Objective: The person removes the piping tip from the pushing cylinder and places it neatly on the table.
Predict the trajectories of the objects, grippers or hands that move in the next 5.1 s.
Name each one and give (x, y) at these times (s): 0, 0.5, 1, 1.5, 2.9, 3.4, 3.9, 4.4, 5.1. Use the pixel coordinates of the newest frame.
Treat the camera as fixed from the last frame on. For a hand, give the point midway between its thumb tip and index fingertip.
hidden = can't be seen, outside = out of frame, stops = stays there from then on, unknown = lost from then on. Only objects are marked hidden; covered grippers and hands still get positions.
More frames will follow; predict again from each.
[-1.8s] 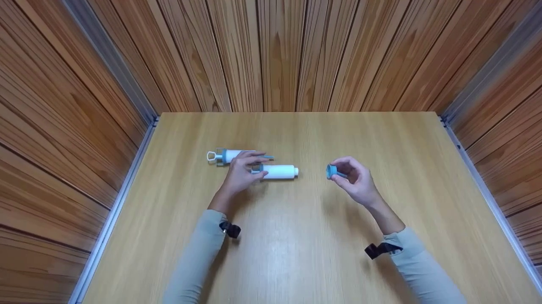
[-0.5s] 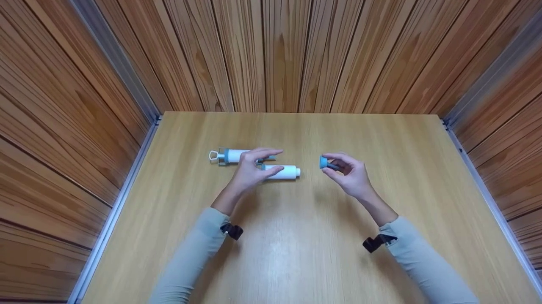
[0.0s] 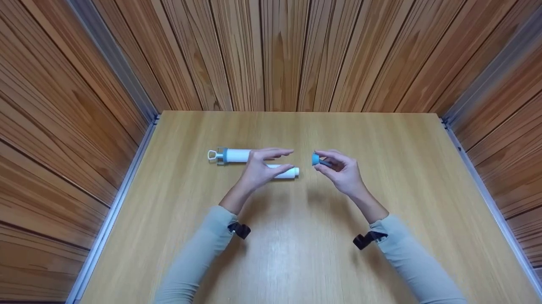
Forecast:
blue coupler ring: (316, 159) (308, 159) (305, 161) stops
blue piping tip: (326, 163) (317, 163) (315, 163) (312, 163) (305, 164) stops
right hand: (319, 161) (313, 160) (309, 161) (310, 161) (311, 166) (310, 165) stops

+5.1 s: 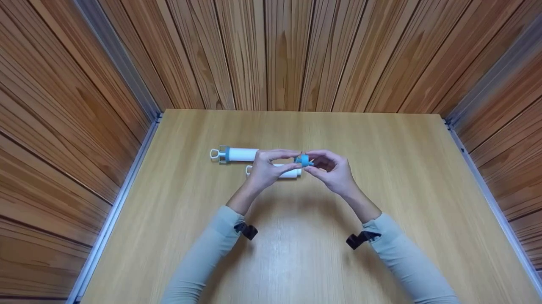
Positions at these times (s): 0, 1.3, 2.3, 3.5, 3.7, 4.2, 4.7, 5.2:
blue coupler ring: (305, 160) (315, 158) (346, 152) (365, 152) (368, 154) (371, 162) (371, 168) (368, 171)
blue piping tip: (307, 161) (303, 159) (317, 153) (333, 151) (335, 150) (338, 159) (338, 166) (338, 173)
left hand: (304, 160) (300, 159) (314, 154) (332, 151) (334, 152) (338, 160) (338, 166) (339, 173)
right hand: (311, 162) (321, 160) (351, 155) (372, 154) (373, 156) (377, 163) (377, 168) (375, 173)

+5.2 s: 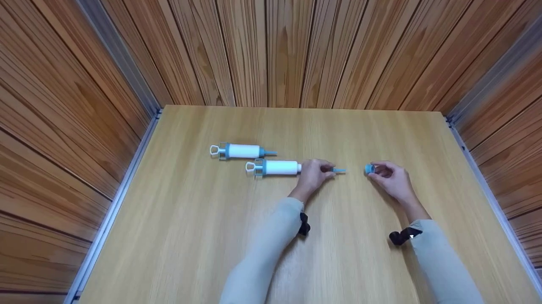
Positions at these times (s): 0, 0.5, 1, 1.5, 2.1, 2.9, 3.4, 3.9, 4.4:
left hand: (339, 170) (340, 171) (339, 171) (339, 171) (338, 161) (318, 146) (298, 142) (272, 140) (251, 142)
right hand: (375, 170) (373, 171) (372, 172) (371, 172) (373, 167) (363, 159) (350, 158) (340, 161) (338, 163)

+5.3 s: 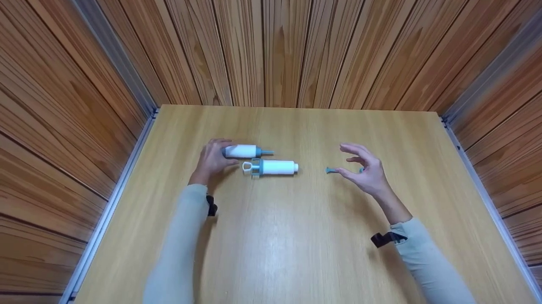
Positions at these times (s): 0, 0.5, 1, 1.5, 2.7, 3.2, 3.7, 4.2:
white piping syringe with blue nozzle: (241, 151) (240, 151) (239, 152) (239, 151) (237, 143) (239, 143) (244, 144) (256, 147)
left hand: (241, 153) (238, 154) (235, 153) (235, 153) (233, 144) (234, 144) (240, 145) (251, 148)
right hand: (343, 159) (346, 159) (349, 158) (350, 158) (353, 152) (352, 155) (349, 158) (347, 159)

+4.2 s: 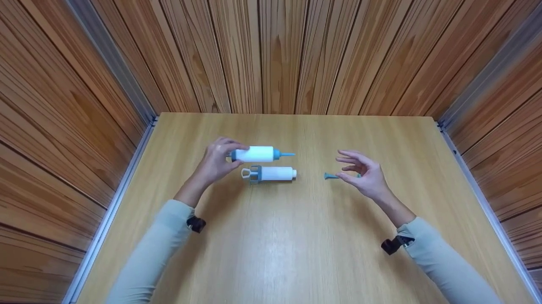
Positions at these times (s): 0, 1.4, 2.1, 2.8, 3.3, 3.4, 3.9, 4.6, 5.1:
white piping syringe with blue nozzle: (254, 154) (293, 159) (299, 161) (299, 162) (299, 165) (299, 164) (300, 167) stops
left hand: (249, 155) (287, 160) (294, 162) (292, 164) (290, 167) (289, 167) (290, 170) (288, 172) (290, 175)
right hand: (344, 164) (331, 167) (328, 166) (330, 168) stops

